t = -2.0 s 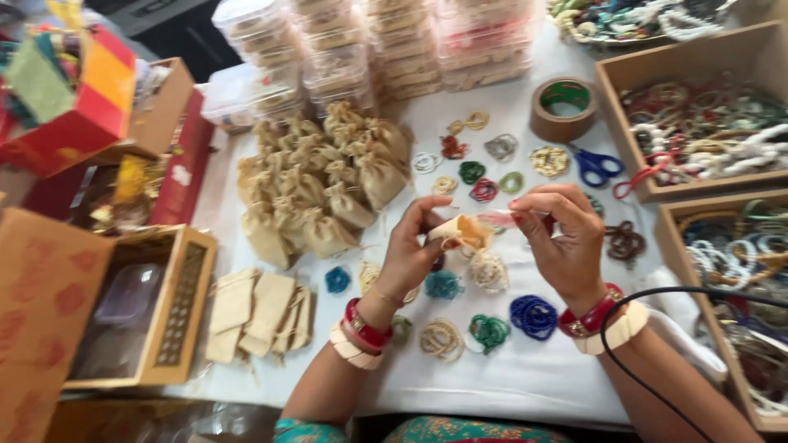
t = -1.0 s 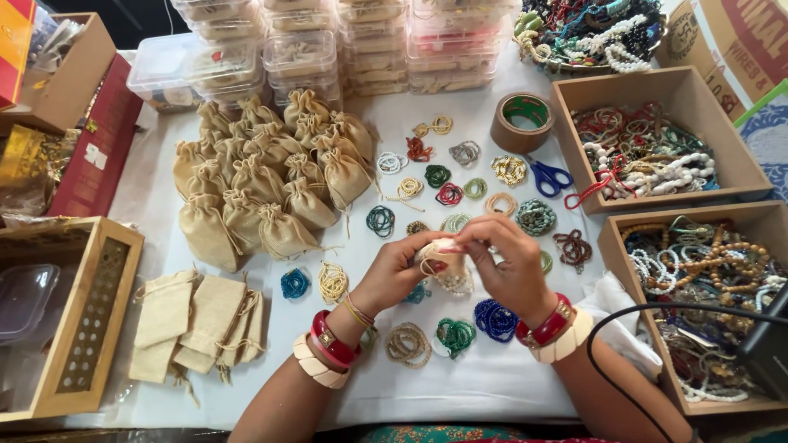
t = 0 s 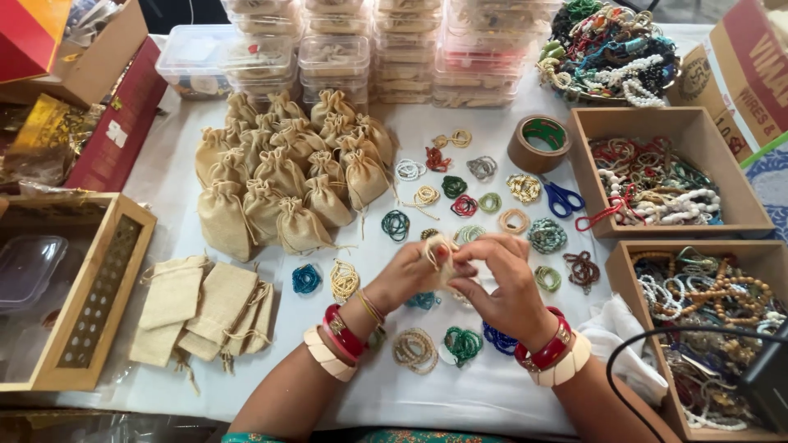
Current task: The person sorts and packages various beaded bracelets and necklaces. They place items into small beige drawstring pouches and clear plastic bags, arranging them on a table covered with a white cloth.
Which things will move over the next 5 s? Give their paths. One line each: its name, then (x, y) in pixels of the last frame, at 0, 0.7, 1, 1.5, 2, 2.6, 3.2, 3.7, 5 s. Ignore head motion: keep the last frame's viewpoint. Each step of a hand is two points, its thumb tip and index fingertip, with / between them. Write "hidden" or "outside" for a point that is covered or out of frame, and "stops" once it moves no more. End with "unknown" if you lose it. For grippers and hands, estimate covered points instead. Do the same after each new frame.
beige drawstring pouch: (441, 256) (449, 276) (451, 269) (447, 280) (458, 256) (453, 265) (458, 254) (458, 266) (458, 262)
left hand: (448, 256)/(463, 261) (455, 275)/(473, 263) (453, 274)/(467, 259) (459, 292)/(471, 271) (462, 282)/(465, 230) (456, 269)/(465, 249) (445, 249)/(453, 231) (450, 258)/(452, 242) (433, 241)/(447, 241)
right hand: (452, 280)/(458, 259) (472, 281)/(460, 271) (475, 260)/(481, 246) (465, 296)/(454, 279) (467, 272)/(469, 245) (469, 284)/(465, 258) (481, 260)/(482, 242) (491, 255)/(496, 249) (533, 241)/(533, 234)

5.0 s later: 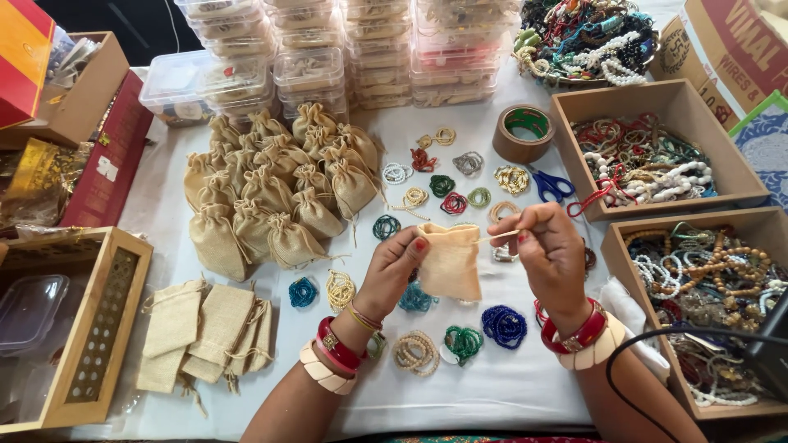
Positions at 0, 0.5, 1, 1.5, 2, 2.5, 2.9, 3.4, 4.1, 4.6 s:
beige drawstring pouch: (449, 261) (459, 262) (447, 248) (450, 256) (496, 277) (462, 292) (466, 290) (454, 291) (431, 237) (364, 191)
left hand: (424, 242)/(438, 241) (431, 246)/(420, 258) (410, 230)/(408, 242) (408, 241)/(417, 264) (393, 225)/(397, 242) (392, 231)/(402, 248) (402, 234)/(410, 253) (415, 240)/(415, 226) (418, 236)/(411, 230) (353, 194)/(343, 200)
right hand: (522, 234)/(521, 227) (526, 224)/(524, 220) (536, 221)/(539, 216) (480, 252)/(469, 218) (493, 253)/(493, 240) (477, 271)/(460, 258) (465, 273)/(466, 263) (461, 284)/(453, 269) (474, 251)/(475, 216) (478, 235)/(479, 211)

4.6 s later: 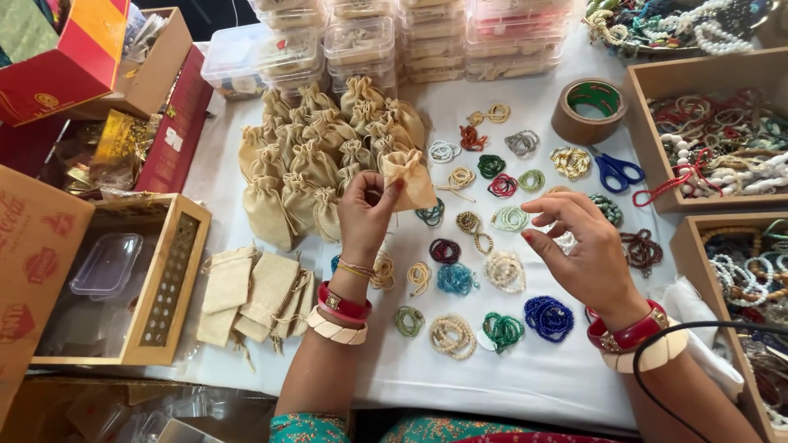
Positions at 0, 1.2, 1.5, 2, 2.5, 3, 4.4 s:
beige drawstring pouch: (409, 180) (424, 72) (428, 83) (421, 112) stops
flat beige drawstring pouch: (228, 281) (228, 281) (228, 281) (228, 281) (232, 288) (236, 294) (405, 248)
left hand: (397, 183)/(387, 189) (416, 53)/(405, 58) (411, 63)/(411, 59) (416, 46)/(410, 31) (294, 94)/(292, 92) (253, 309)/(235, 303) (380, 239)/(390, 226)
right hand: (524, 233)/(527, 207) (533, 222)/(538, 202) (535, 223)/(538, 202) (540, 222)/(543, 202) (545, 231)/(546, 216) (544, 230)/(544, 230) (518, 243)/(519, 242)

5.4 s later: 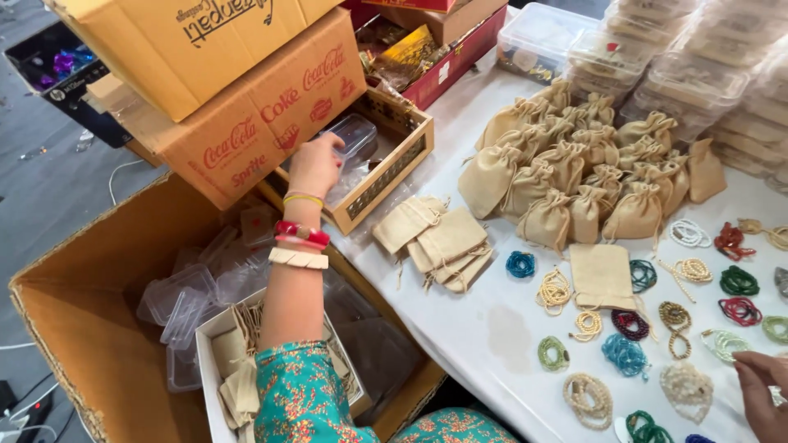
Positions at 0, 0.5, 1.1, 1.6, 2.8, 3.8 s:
dark blue bead necklace: (699, 439) (699, 439) (699, 439) (699, 439) (699, 439) (763, 391)
small clear plastic bag: hidden (664, 281) (705, 335) (713, 345) (700, 329) (709, 367)
left hand: (339, 160)/(345, 148) (648, 257)/(659, 244) (711, 318)/(718, 295) (710, 345)/(716, 333) (707, 345)/(732, 310) (701, 394)/(745, 354)
right hand: (738, 363)/(742, 361) (740, 376)/(740, 361) (711, 354)/(713, 351) (697, 345)/(713, 350) (741, 388)/(749, 381) (755, 406)/(775, 391)

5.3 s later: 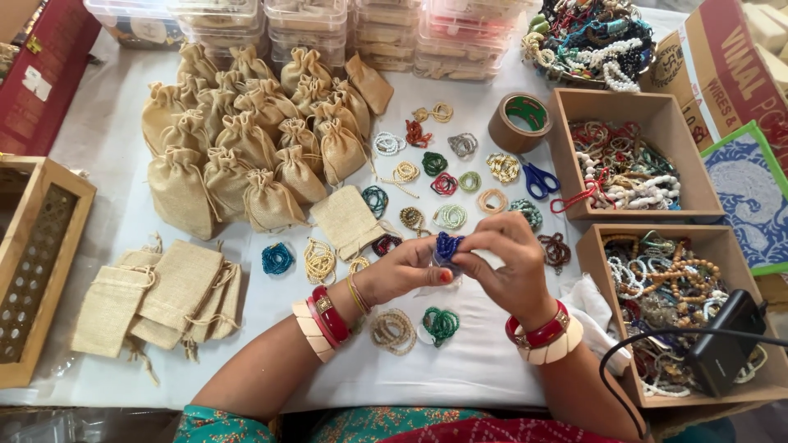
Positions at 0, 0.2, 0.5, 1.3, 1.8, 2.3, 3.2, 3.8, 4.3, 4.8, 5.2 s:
dark blue bead necklace: (447, 249) (443, 245) (444, 255) (444, 247) (444, 249) (449, 251) (449, 249) (445, 241) (454, 241) (467, 236) (490, 281)
small clear plastic bag: (445, 261) (442, 258) (442, 261) (443, 250) (444, 251) (447, 250) (448, 246) (444, 239) (450, 239) (464, 234) (490, 279)
left hand: (448, 275)/(469, 247) (441, 266)/(466, 240) (440, 271)/(473, 238) (446, 262)/(464, 243) (444, 253)/(464, 237) (443, 240)/(448, 232) (441, 235)/(441, 233) (452, 250)/(444, 214) (456, 259)/(445, 209) (456, 260)/(454, 215) (431, 234)/(432, 211)
right hand: (454, 260)/(466, 245) (445, 280)/(451, 256) (440, 277)/(454, 246) (455, 258)/(462, 245) (467, 249)/(484, 233) (470, 243)/(471, 232) (470, 238)/(472, 231) (465, 236)/(469, 230) (471, 225)/(472, 224) (490, 213)/(487, 217) (483, 254)/(484, 252)

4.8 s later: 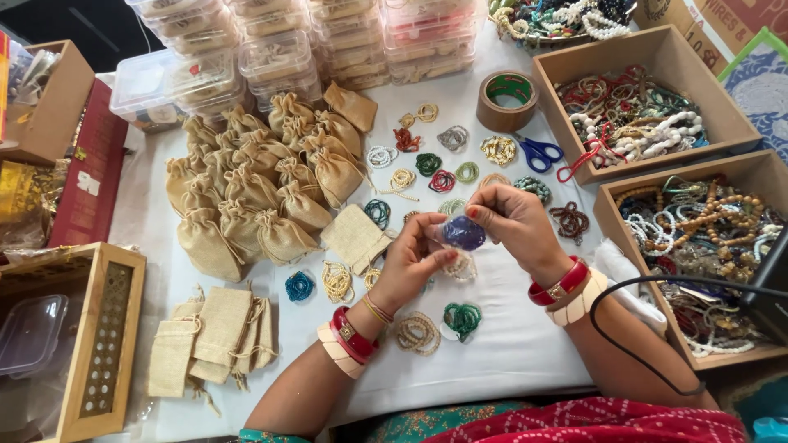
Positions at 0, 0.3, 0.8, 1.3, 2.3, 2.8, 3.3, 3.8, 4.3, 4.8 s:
dark blue bead necklace: (463, 233) (498, 271) stops
small clear plastic bag: (461, 231) (498, 269) stops
bunch of clear plastic bags: hidden hidden hidden hidden hidden hidden hidden outside (189, 269) (232, 303)
left hand: (455, 259)/(445, 216) (426, 239)/(423, 217) (362, 212)/(349, 198) (240, 313)/(210, 304) (161, 306)/(147, 322) (57, 413)/(46, 385) (73, 401)/(59, 358) outside (183, 295)/(187, 287) (191, 331)/(193, 287)
right hand: (474, 207)/(473, 211) (480, 247)/(483, 245) (485, 200)/(481, 195) (490, 192)/(490, 193) (478, 209)/(478, 213) unknown

